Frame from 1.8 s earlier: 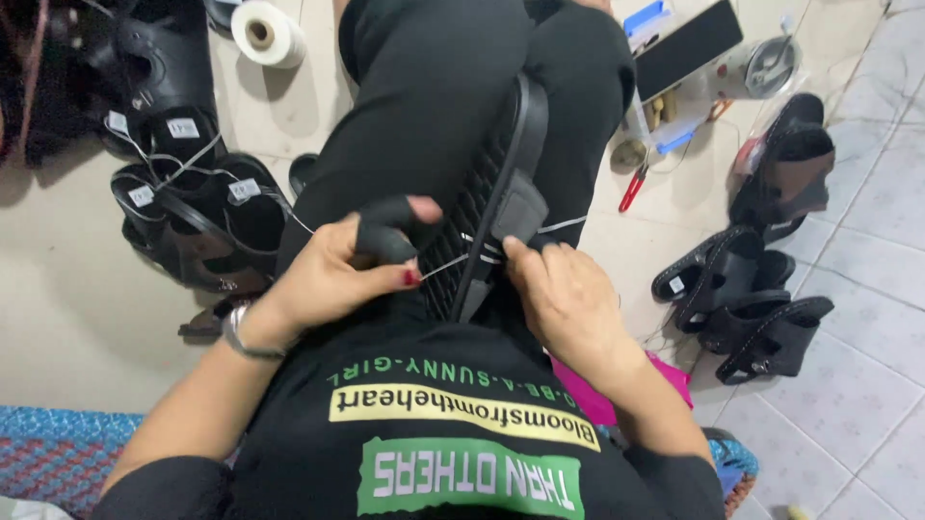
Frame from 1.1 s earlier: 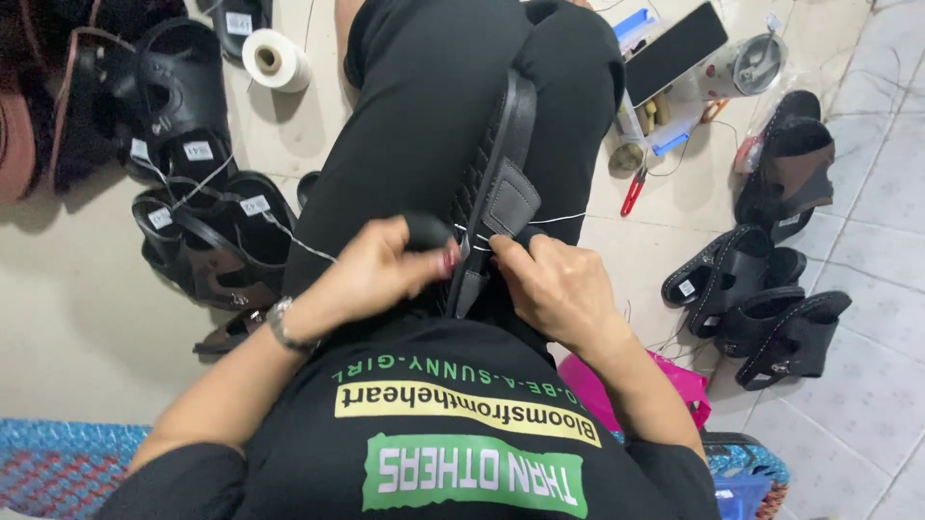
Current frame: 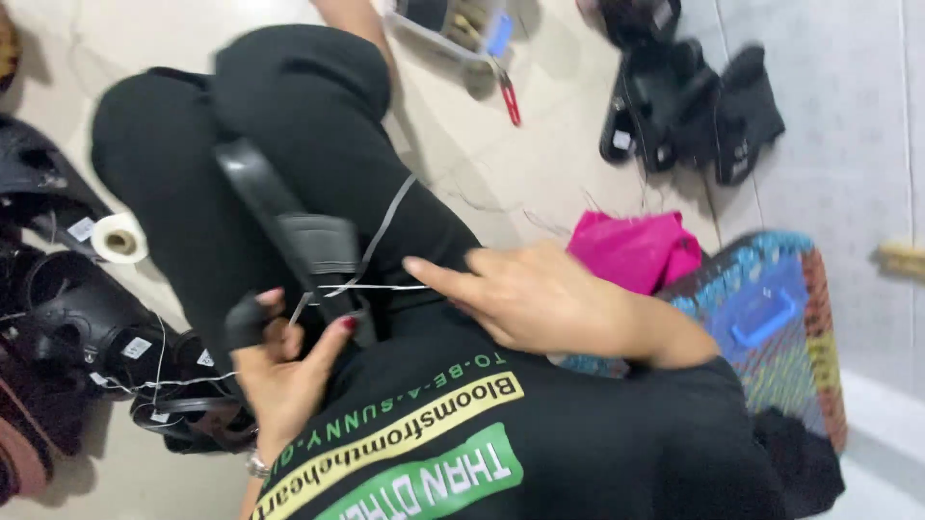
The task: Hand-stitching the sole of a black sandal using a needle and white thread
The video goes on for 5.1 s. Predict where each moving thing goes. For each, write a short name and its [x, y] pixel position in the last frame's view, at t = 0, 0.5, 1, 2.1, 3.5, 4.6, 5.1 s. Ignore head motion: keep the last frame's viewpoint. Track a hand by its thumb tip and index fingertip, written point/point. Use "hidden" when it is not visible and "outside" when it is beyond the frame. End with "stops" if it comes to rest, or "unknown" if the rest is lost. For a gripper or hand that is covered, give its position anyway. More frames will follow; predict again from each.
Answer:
black slide sandal with textured sole: [296, 243] [369, 183] [370, 189] [267, 204] [301, 198] [437, 167] [441, 176]
wooden-handled stitching awl: [434, 286] [482, 249] [450, 262] [652, 191] [686, 170] [512, 226] [621, 191]
white stitching thread: [347, 287] [423, 248] [413, 233] [313, 248] [359, 242] [449, 213] [456, 222]
black sandal with stitched edge: [650, 104] [650, 104] [650, 104] [671, 174] [683, 157] [704, 162] [704, 162]
left hand: [338, 324]/[281, 297] [398, 294]/[349, 212] [332, 264]/[312, 232] [250, 264]/[230, 237] [282, 267]/[256, 240] [388, 248]/[375, 226] [415, 257]/[397, 242]
right hand: [457, 299]/[413, 252] [472, 272]/[473, 270] [462, 239]/[468, 236] [643, 199]/[683, 182] [675, 159]/[687, 149] [517, 196]/[514, 189] [601, 206]/[621, 209]

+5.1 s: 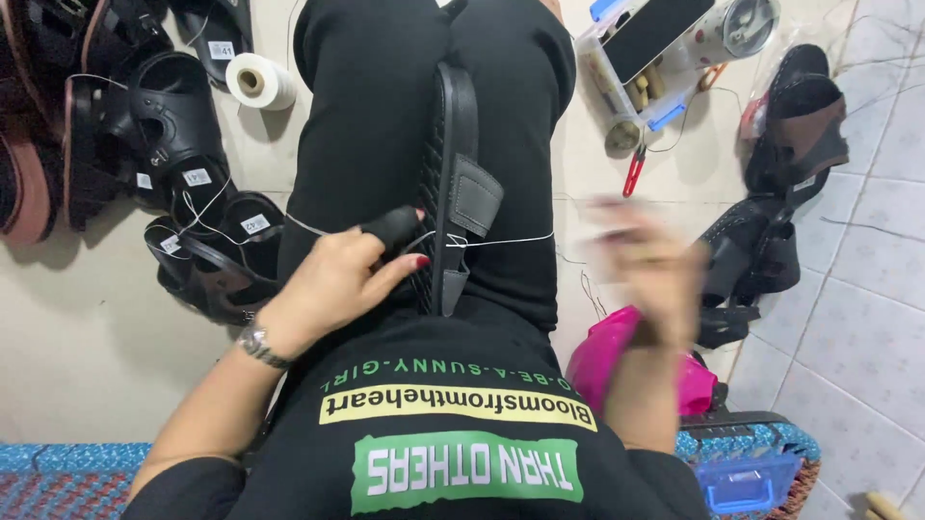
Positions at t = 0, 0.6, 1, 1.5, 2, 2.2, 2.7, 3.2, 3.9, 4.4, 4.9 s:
black slide sandal with textured sole: [455, 191] [456, 186] [439, 197] [440, 194] [433, 188] [437, 194] [437, 191] [444, 195] [432, 197] [462, 196] [455, 195]
wooden-handled stitching awl: [629, 248] [551, 203] [498, 252] [483, 240] [468, 227] [466, 231] [519, 270] [498, 247] [618, 252] [571, 257] [548, 197]
white stitching thread: [457, 240] [447, 233] [433, 244] [433, 244] [405, 248] [433, 237] [433, 238] [440, 241] [442, 229] [463, 241] [448, 229]
left hand: [409, 262]/[397, 243] [389, 321]/[346, 339] [294, 222]/[256, 164] [427, 281]/[428, 161] [373, 272]/[375, 236] [410, 250]/[411, 230] [421, 277]/[377, 191] [438, 283]/[405, 187] [358, 236]/[339, 229] [414, 263]/[390, 249] [411, 281]/[370, 304]
right hand: [606, 258]/[624, 266] [515, 202]/[521, 210] [515, 261]/[476, 222] [486, 257]/[446, 227] [469, 238]/[456, 213] [472, 243]/[459, 220] [486, 287]/[484, 240] [515, 264]/[501, 256] [587, 234]/[604, 219] [537, 257]/[545, 222] [511, 187]/[518, 201]

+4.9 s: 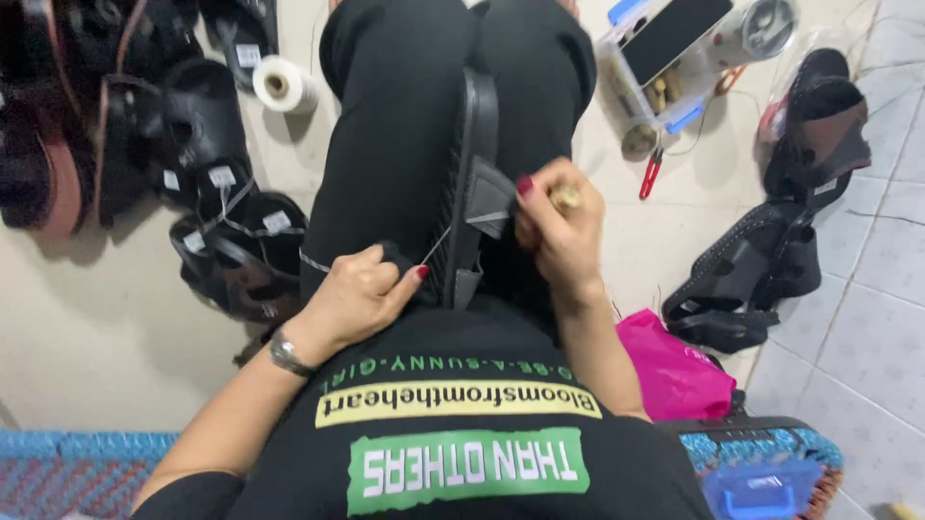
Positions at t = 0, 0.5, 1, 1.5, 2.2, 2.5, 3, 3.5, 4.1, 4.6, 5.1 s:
black slide sandal with textured sole: [471, 191] [463, 176] [451, 206] [455, 189] [450, 186] [452, 193] [458, 182] [468, 184] [471, 188] [463, 179] [474, 186]
wooden-handled stitching awl: [565, 196] [524, 177] [513, 244] [508, 222] [490, 216] [496, 223] [552, 268] [573, 216] [520, 244] outside [601, 202]
white stitching thread: [462, 224] [463, 201] [459, 232] [459, 232] [459, 232] [454, 230] [465, 223] [475, 220] [483, 221] [470, 212] [477, 219]
left hand: [422, 275]/[380, 296] [467, 306]/[417, 294] [355, 225]/[308, 105] [441, 264]/[444, 136] [424, 248]/[404, 183] [404, 246]/[417, 224] [446, 261]/[417, 193] [468, 276]/[444, 180] [431, 242]/[423, 204] [281, 169]/[276, 142] [435, 228]/[407, 219]
right hand: [529, 185]/[535, 200] [488, 162]/[497, 180] [527, 256]/[483, 219] [512, 243]/[471, 208] [484, 233]/[481, 200] [499, 234]/[490, 210] [560, 296]/[531, 246] [523, 260]/[541, 251] [536, 234]/[525, 215] [849, 235]/[917, 218] [570, 206]/[560, 213]

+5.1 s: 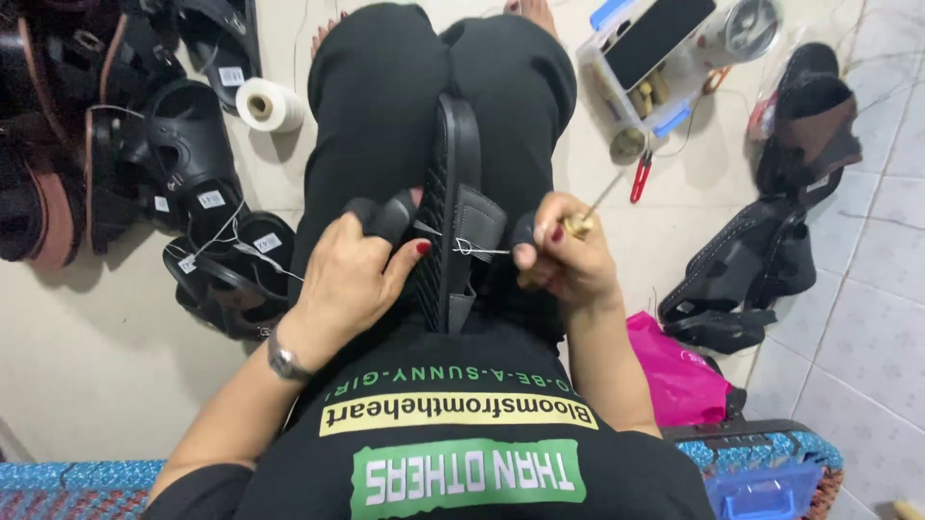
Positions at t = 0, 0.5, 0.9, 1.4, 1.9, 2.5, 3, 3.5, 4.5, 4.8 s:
black slide sandal with textured sole: [457, 214] [452, 220] [437, 219] [439, 222] [434, 228] [429, 221] [439, 223] [436, 223] [444, 219] [447, 221]
wooden-handled stitching awl: [581, 222] [601, 225] [501, 240] [493, 248] [478, 259] [470, 245] [519, 279] [515, 262] [535, 272] [540, 275]
white stitching thread: [462, 246] [452, 247] [438, 252] [438, 252] [438, 252] [411, 253] [443, 253] [449, 254] [458, 239] [459, 247]
left hand: [422, 258]/[395, 250] [224, 244]/[215, 251] [416, 288]/[417, 157] [434, 285]/[433, 161] [430, 297]/[433, 173] [378, 279]/[391, 254] [443, 282]/[415, 229] [448, 301]/[416, 203] [207, 215]/[191, 191] [407, 279]/[383, 278]
right hand: [551, 229]/[543, 235] [558, 221]/[547, 177] [505, 258]/[460, 228] [503, 270]/[455, 227] [482, 274]/[452, 242] [480, 252]/[468, 234] [545, 299]/[496, 254] [464, 287]/[471, 259] unknown

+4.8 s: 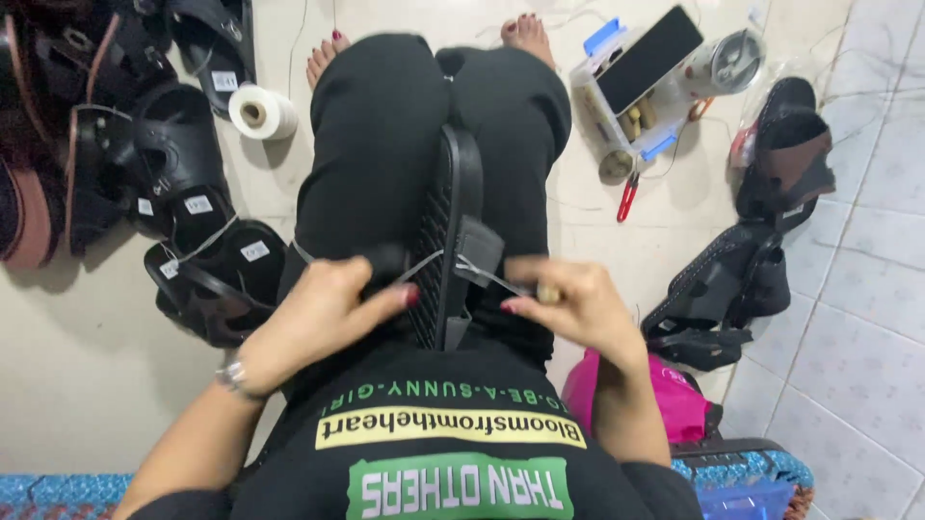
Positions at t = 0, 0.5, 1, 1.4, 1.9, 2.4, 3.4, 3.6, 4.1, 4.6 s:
black slide sandal with textured sole: [452, 238] [456, 236] [443, 240] [442, 235] [437, 226] [435, 231] [440, 240] [442, 241] [449, 229] [445, 227]
wooden-handled stitching awl: [543, 292] [571, 200] [506, 257] [502, 252] [491, 245] [472, 242] [515, 274] [525, 244] [524, 253] [896, 272]
white stitching thread: [462, 263] [459, 250] [457, 257] [457, 257] [457, 257] [423, 267] [452, 254] [451, 250] [467, 239] [454, 237]
left hand: [414, 296]/[389, 294] [404, 352]/[358, 373] [384, 275]/[361, 158] [435, 289]/[438, 173] [440, 287]/[440, 168] [387, 288]/[386, 270] [442, 303]/[410, 214] [455, 302]/[423, 202] [432, 268]/[412, 217] [268, 218]/[257, 224]
right hand: [511, 299]/[512, 258] [537, 185]/[544, 200] [512, 273]/[472, 239] [504, 270]/[461, 233] [497, 270]/[458, 236] [476, 260]/[479, 247] [466, 274]/[463, 262] [489, 270]/[488, 263] [540, 248]/[521, 228] [785, 227]/[857, 198]

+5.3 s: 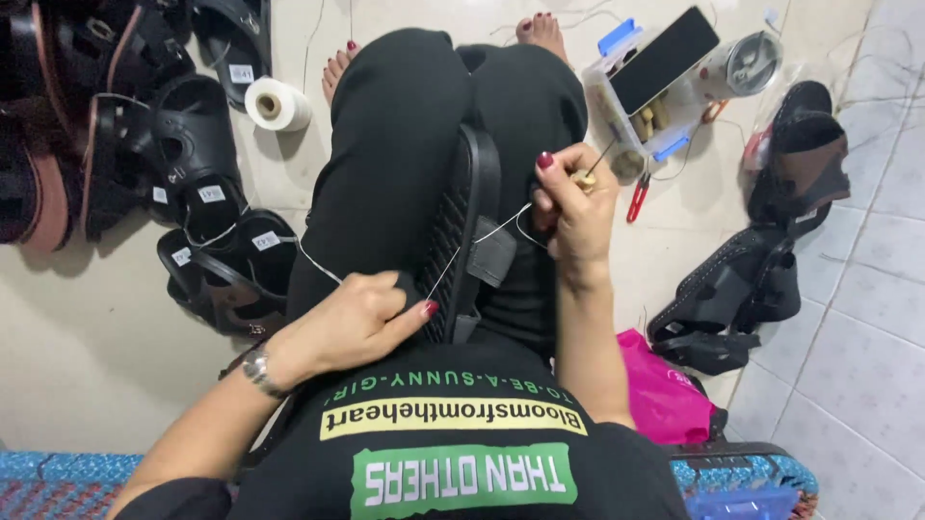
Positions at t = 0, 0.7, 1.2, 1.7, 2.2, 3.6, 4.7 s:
wooden-handled stitching awl: [584, 178] [532, 252] [509, 255] [487, 238] [556, 295] [604, 253] [535, 246]
white stitching thread: [468, 243] [464, 248] [464, 248] [444, 251] [468, 257] [474, 245] [471, 243]
left hand: [423, 310]/[374, 327] [443, 290]/[455, 157] [457, 292]/[470, 170] [405, 285]/[421, 269] [469, 289]/[443, 230] [415, 257]/[412, 228] [429, 278]/[423, 144]
right hand: [551, 170]/[559, 186] [533, 271]/[491, 234] [510, 273]/[472, 234] [495, 252]/[488, 231] [566, 312]/[534, 274] [583, 255]/[598, 199] [533, 266]/[494, 228]

